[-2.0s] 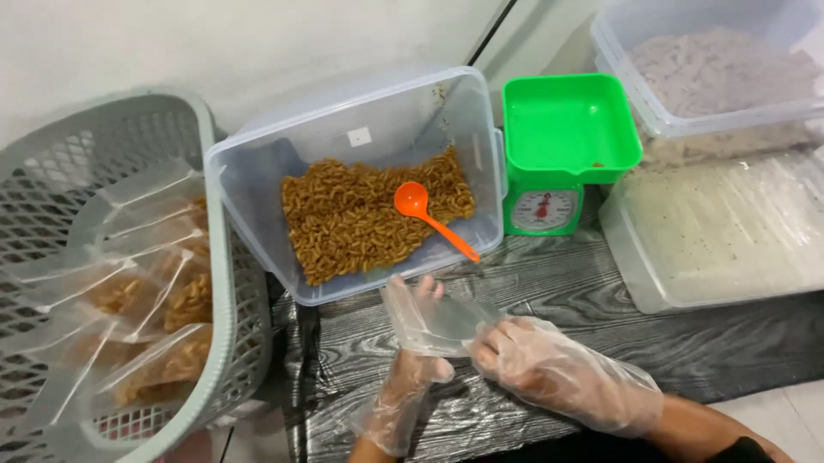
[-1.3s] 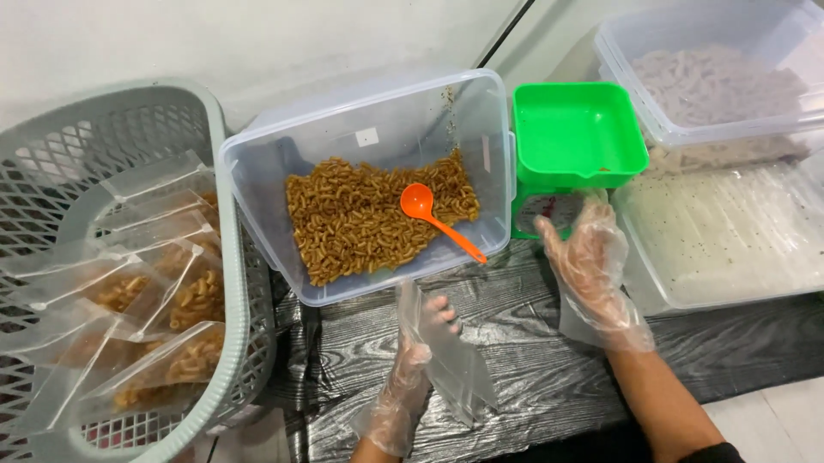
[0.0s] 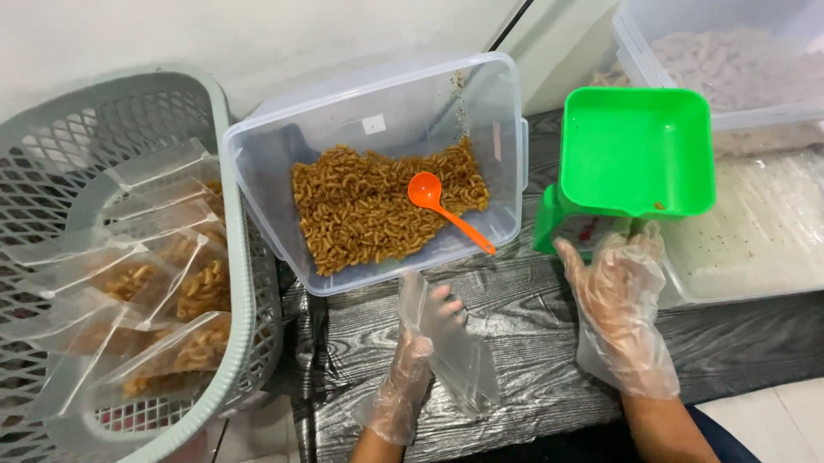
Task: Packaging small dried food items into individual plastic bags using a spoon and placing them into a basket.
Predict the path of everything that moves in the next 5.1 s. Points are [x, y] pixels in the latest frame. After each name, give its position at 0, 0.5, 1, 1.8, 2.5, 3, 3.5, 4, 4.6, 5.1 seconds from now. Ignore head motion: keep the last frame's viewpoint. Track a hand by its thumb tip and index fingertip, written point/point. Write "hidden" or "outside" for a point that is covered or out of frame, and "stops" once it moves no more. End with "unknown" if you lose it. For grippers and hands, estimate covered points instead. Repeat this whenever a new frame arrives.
orange plastic spoon: [440, 208] [440, 208] [440, 208] [440, 208] [440, 208] [440, 208] [435, 213] [440, 203] [461, 182] [429, 201]
stack of empty clear bags: [449, 347] [439, 354] [441, 335] [426, 338] stops
clear plastic zip bag: hidden hidden [442, 251] [418, 277] [415, 271] [421, 282] [380, 264] [422, 309] stops
left hand: [429, 346]/[428, 283] [425, 345]/[399, 273] [456, 373]/[436, 285] [422, 382]/[394, 210] [447, 305]/[408, 214] [457, 300]/[420, 224] [421, 272]/[377, 218] [430, 338]/[454, 282] [412, 304]/[453, 279] [409, 302]/[452, 279]
right hand: [558, 244]/[623, 220] [476, 321]/[436, 309] [488, 264]/[463, 247] [431, 281]/[424, 287] [428, 314]/[440, 280] [475, 266]/[439, 281] [448, 261]/[462, 232] [450, 216]/[457, 206] [461, 199]/[455, 196] [428, 212]/[428, 215]

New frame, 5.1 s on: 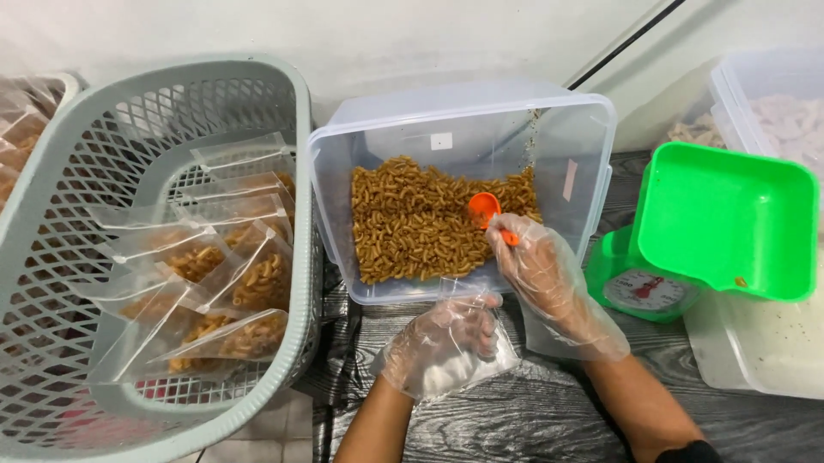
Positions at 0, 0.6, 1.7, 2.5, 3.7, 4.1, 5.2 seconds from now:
orange plastic spoon: [496, 223] [483, 229] [536, 235] [486, 232] [526, 238] [496, 224] [495, 281]
right hand: [493, 234]/[492, 236] [497, 223]/[495, 221] [537, 249]/[536, 240] [489, 229]/[489, 229] [533, 252]/[532, 239] [515, 222]/[500, 222] [520, 315]/[497, 301]

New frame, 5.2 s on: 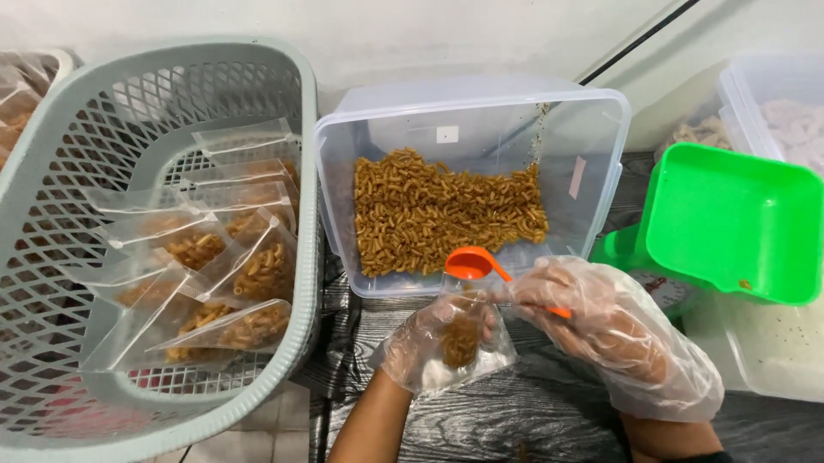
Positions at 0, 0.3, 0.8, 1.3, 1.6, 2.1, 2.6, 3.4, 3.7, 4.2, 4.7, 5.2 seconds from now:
orange plastic spoon: [501, 274] [511, 228] [499, 237] [501, 239] [501, 239] [499, 243] [497, 240] [491, 217] [516, 196] [520, 206] [492, 220] [505, 220]
right hand: [527, 308]/[504, 293] [515, 247]/[503, 237] [529, 319]/[528, 302] [523, 456]/[527, 456] [518, 433]/[515, 434] [508, 297]/[511, 284] [516, 281]/[516, 271] [479, 218]/[485, 206] [504, 209]/[509, 209] [518, 211]/[517, 211] [509, 215]/[499, 218] [538, 207]/[523, 207]

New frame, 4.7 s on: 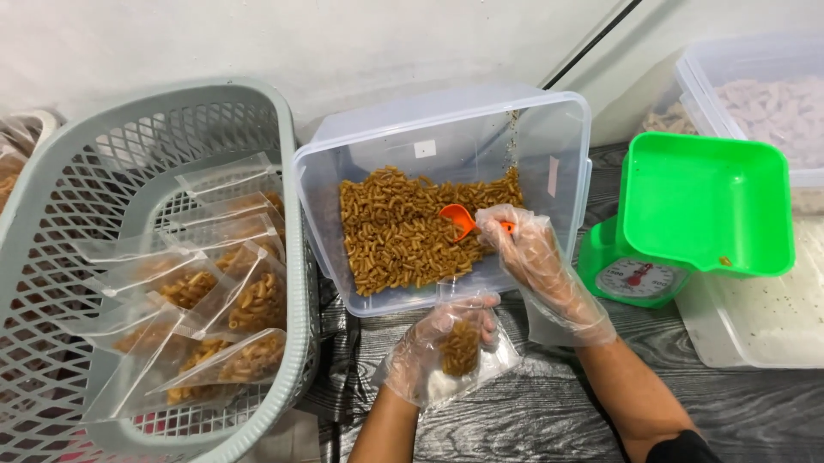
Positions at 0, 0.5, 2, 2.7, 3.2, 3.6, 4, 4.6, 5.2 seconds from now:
orange plastic spoon: [475, 225] [486, 224] [508, 212] [478, 229] [468, 230] [494, 239] [490, 284] [503, 236] [477, 235]
right hand: [489, 219]/[481, 223] [514, 208]/[501, 210] [501, 227]/[506, 230] [481, 218]/[473, 230] [495, 210]/[482, 225] [521, 227]/[511, 252] [492, 277]/[493, 287] [517, 233]/[504, 231] [489, 216]/[482, 226]

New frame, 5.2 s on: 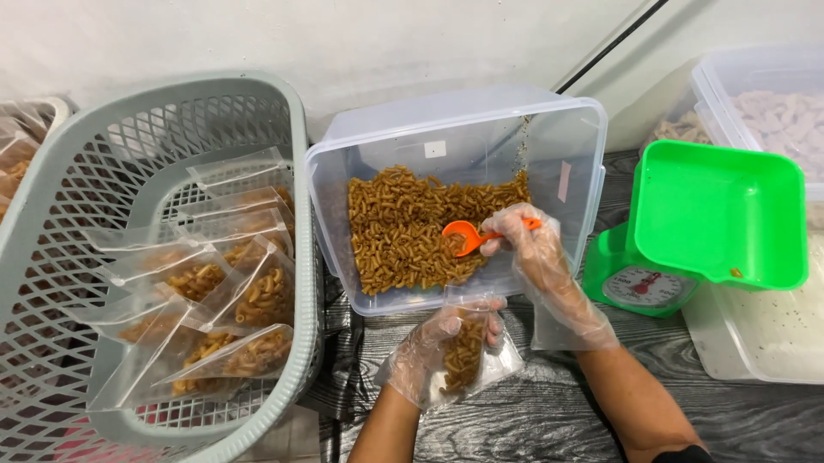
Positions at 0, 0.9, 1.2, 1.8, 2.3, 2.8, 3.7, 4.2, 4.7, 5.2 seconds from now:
orange plastic spoon: [485, 237] [500, 294] [513, 251] [492, 223] [480, 231] [509, 238] [515, 219] [482, 212] [471, 224] [503, 227]
right hand: [499, 217]/[491, 228] [513, 298]/[508, 309] [524, 261]/[518, 266] [490, 221]/[485, 229] [506, 207]/[498, 215] [549, 213]/[537, 223] [524, 220]/[512, 222] [482, 223]/[478, 221] [494, 216]/[488, 221] [541, 209]/[530, 220]

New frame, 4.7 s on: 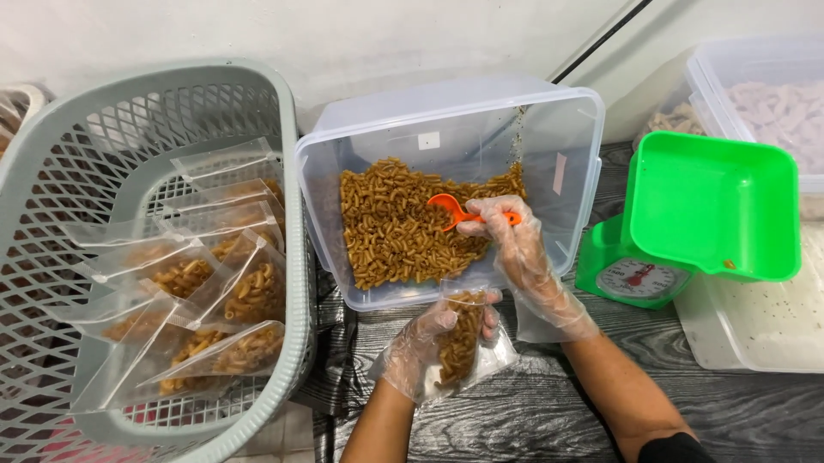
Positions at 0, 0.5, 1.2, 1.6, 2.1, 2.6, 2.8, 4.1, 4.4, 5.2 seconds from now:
orange plastic spoon: [466, 216] [499, 219] [503, 251] [515, 214] [472, 223] [484, 217] [499, 223] [475, 213] [463, 222] [502, 242]
right hand: [489, 208]/[483, 212] [538, 201]/[526, 211] [514, 261]/[509, 269] [507, 211]/[511, 211] [481, 220]/[474, 225] [533, 190]/[527, 198] [551, 198]/[540, 208] [478, 217]/[476, 222] [482, 214]/[482, 221] [541, 224]/[535, 232]

